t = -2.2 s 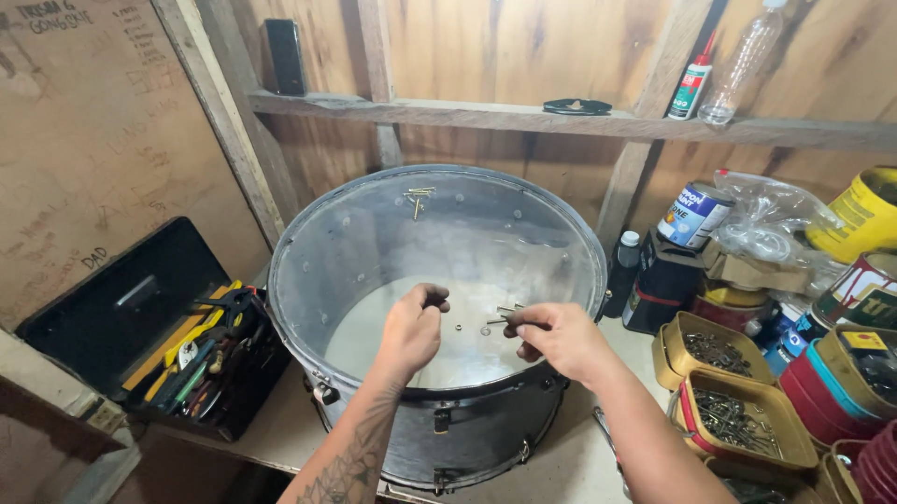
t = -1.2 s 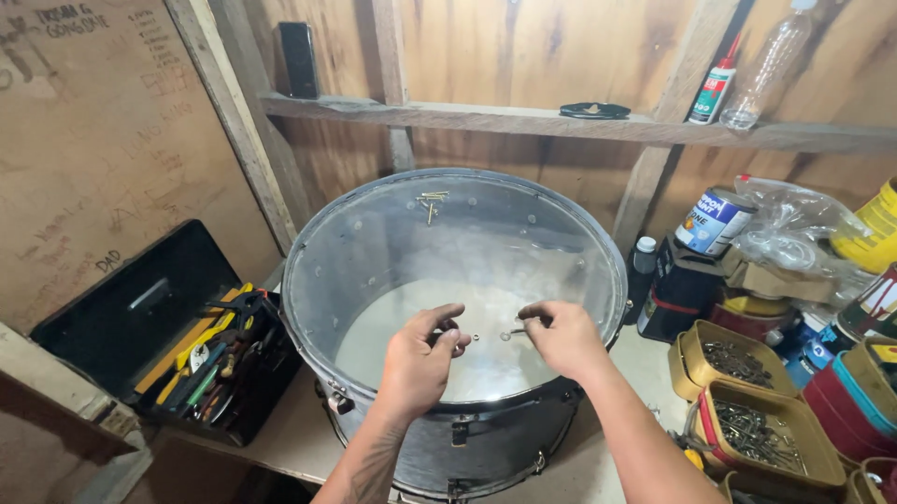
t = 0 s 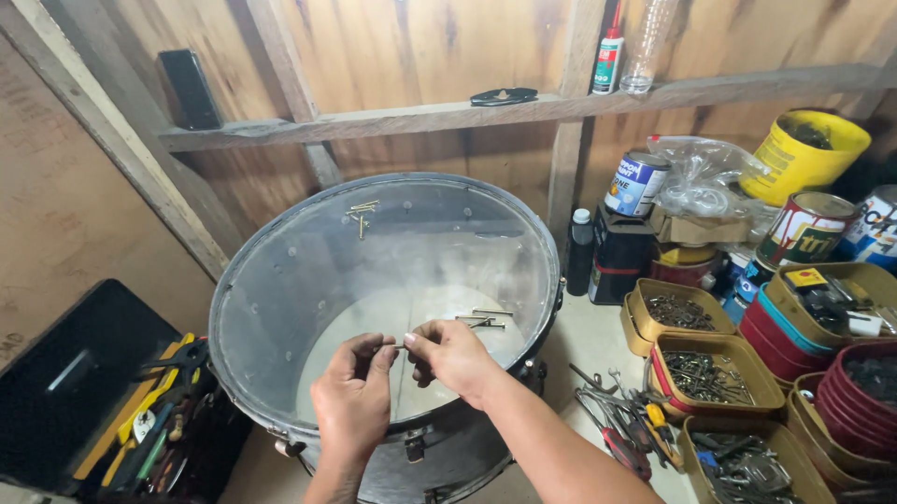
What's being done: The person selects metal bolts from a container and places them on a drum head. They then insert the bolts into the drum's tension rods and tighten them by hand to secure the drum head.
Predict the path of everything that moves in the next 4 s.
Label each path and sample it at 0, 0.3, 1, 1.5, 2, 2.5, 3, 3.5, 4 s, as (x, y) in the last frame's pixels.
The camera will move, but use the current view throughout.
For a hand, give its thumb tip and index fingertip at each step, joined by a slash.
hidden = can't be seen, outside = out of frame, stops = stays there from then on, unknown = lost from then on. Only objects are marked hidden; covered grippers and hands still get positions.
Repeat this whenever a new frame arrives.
long metal bolt: (397, 346) (402, 342) (408, 345) (407, 441) hidden hidden hidden hidden hidden
left hand: (389, 349)/(381, 338) (397, 351)/(390, 345) (405, 352)/(397, 349) (402, 437)/(394, 436) (400, 443)/(398, 443) (403, 437)/(405, 435) (406, 436)/(403, 434) (405, 441)/(407, 440) (411, 452)/(409, 447)
right hand: (406, 338)/(409, 350) (410, 334)/(412, 345) (415, 335)/(412, 349) (424, 330)/(419, 338) (422, 333)/(418, 343) stops

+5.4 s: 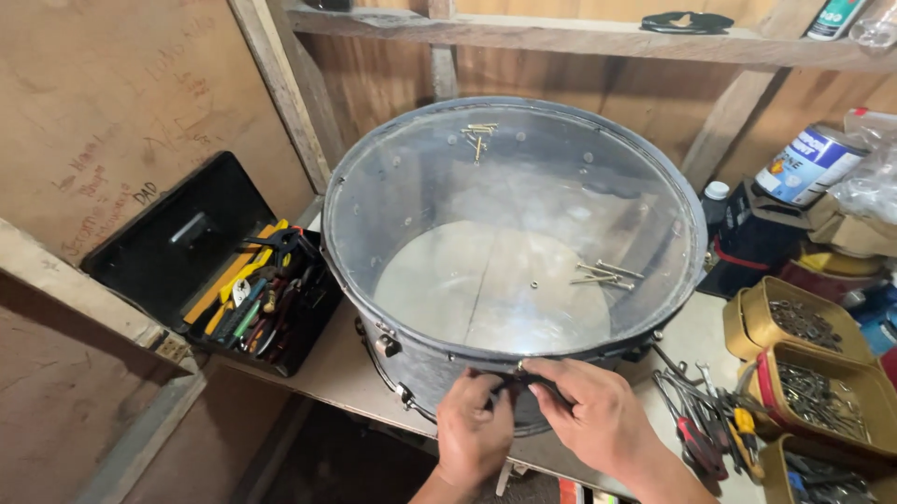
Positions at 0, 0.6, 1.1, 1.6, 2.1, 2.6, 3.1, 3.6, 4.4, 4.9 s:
long metal bolt: (520, 368) (528, 368) (531, 364) (528, 365) (534, 371) (537, 370) (562, 375) stops
left hand: (506, 390)/(503, 381) (510, 388)/(502, 383) (517, 388)/(499, 382) (508, 396)/(498, 386) (496, 394)/(497, 339) (499, 402)/(500, 338) (514, 406)/(506, 347) (507, 390)/(503, 346) (546, 363)/(517, 370) (547, 366)/(523, 373)
right hand: (537, 389)/(530, 365) (543, 392)/(532, 361) (541, 394)/(530, 355) (540, 398)/(528, 356) (536, 397)/(529, 361) (530, 381)/(536, 357) (531, 407)/(531, 408) (523, 407)/(531, 414) (523, 398)/(520, 397) (569, 347)/(551, 396)

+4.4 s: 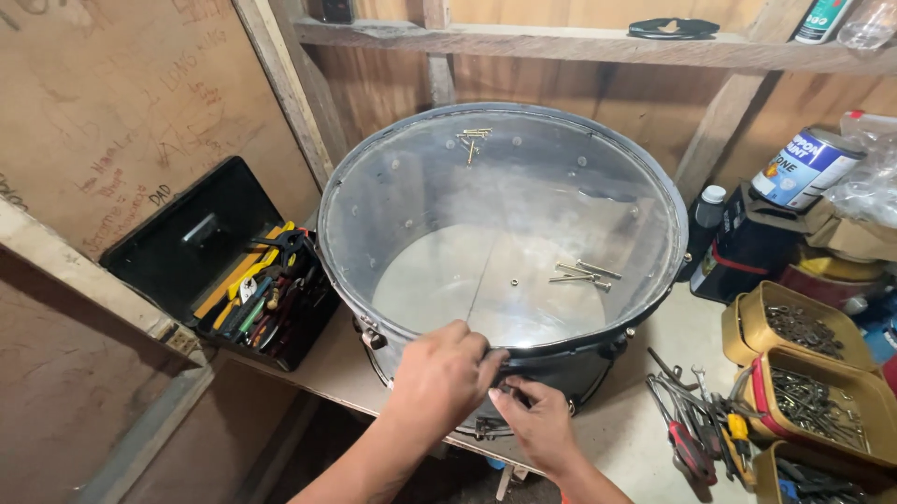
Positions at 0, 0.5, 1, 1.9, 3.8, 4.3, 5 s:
left hand: (503, 357)/(477, 363) (507, 360)/(485, 367) (464, 394)/(453, 354) (454, 374)/(462, 346) unknown
right hand: (495, 393)/(495, 393) (537, 345)/(519, 391) (526, 360)/(505, 410) (506, 403)/(516, 397) outside (579, 475)/(592, 461) (584, 478)/(578, 451)

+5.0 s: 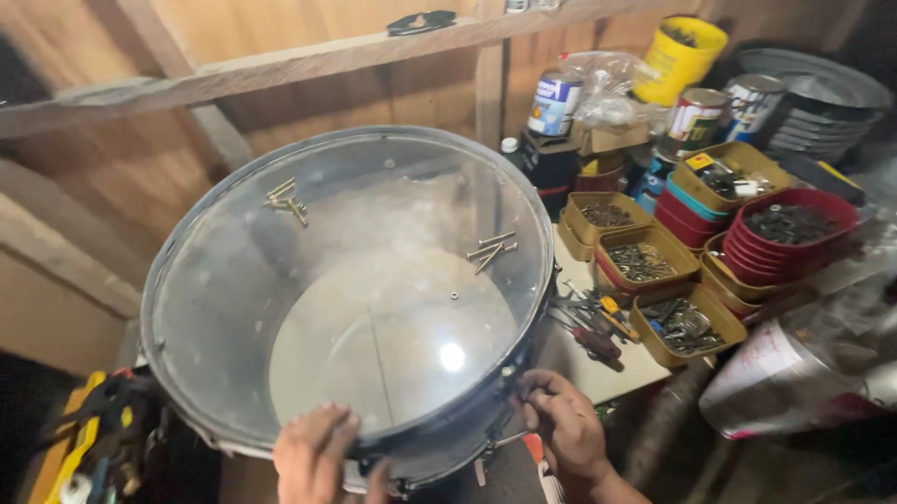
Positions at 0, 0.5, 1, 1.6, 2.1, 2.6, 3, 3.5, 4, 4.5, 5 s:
small metal nut: (454, 295) (454, 295) (454, 295) (454, 295) (454, 295) (454, 295) (454, 295) (454, 295) (410, 292) hidden hidden
left hand: (387, 456)/(350, 420) (402, 471)/(398, 460) (448, 397)/(429, 398) (452, 396)/(438, 397) (454, 398)/(437, 398) (441, 408)/(434, 404) (311, 501)/(305, 492) outside (451, 421)/(443, 419) (451, 463)/(444, 458) (444, 393)/(430, 391)
right hand: (541, 396)/(525, 380) (489, 432)/(476, 418) (476, 416)/(484, 418) (461, 391)/(465, 399) (462, 386)/(474, 387) (478, 391)/(481, 395) (503, 371)/(500, 371) (498, 382)/(494, 383) (408, 299)/(404, 284) (420, 283)/(425, 280) (454, 393)/(476, 403)

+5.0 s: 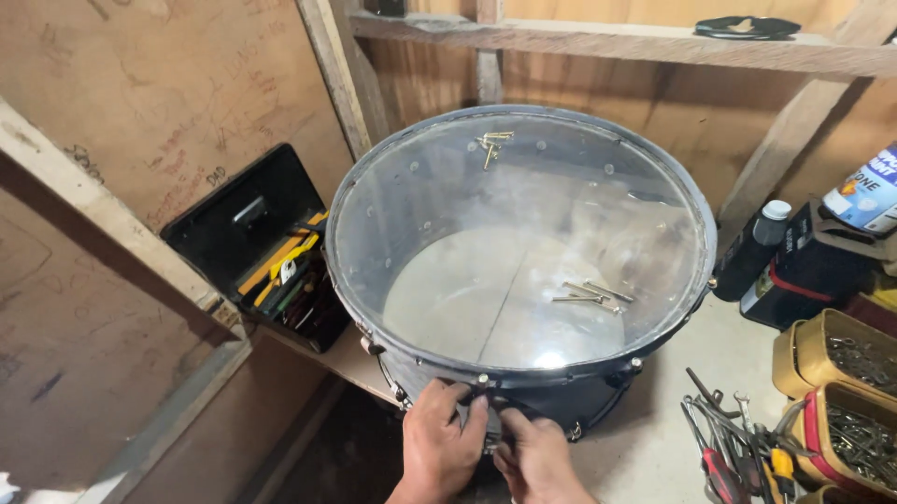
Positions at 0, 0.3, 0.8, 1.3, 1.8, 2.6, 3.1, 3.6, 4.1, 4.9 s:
right hand: (503, 409)/(515, 433) (499, 404)/(507, 421) (502, 408)/(501, 418) (514, 403)/(505, 424) (512, 410)/(504, 430) (509, 418)/(504, 442) (511, 423)/(504, 442) (515, 426)/(490, 425) (514, 426)/(502, 443) (518, 422)/(503, 435)

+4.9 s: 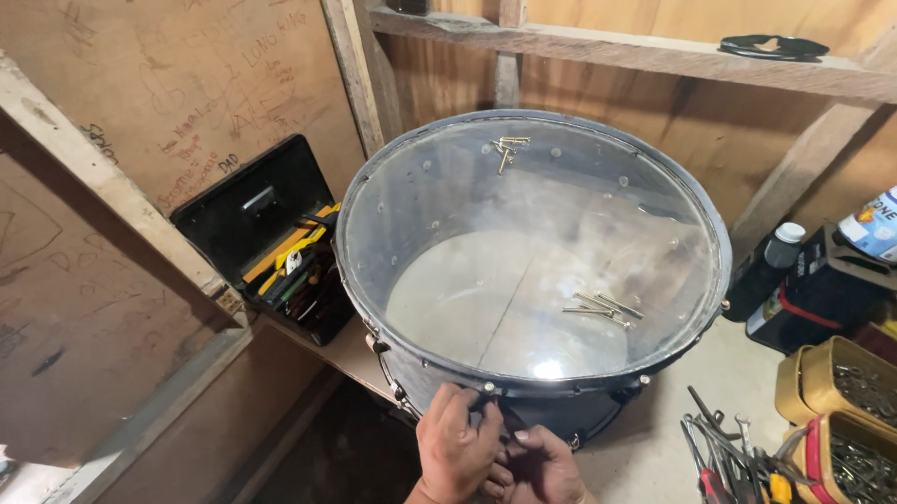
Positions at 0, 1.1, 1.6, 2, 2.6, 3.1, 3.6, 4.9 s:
left hand: (491, 404)/(480, 396) (492, 405)/(480, 397) (491, 404)/(481, 395) (494, 403)/(482, 395) (420, 332)/(435, 380) (439, 343)/(449, 381) (435, 347)/(447, 390) (496, 411)/(483, 398)
right hand: (525, 434)/(509, 447) (530, 445)/(505, 449) (532, 446)/(528, 460) (524, 427)/(494, 411) (531, 384)/(503, 406) (537, 374)/(507, 410) (529, 373)/(504, 402) (529, 378)/(507, 403)

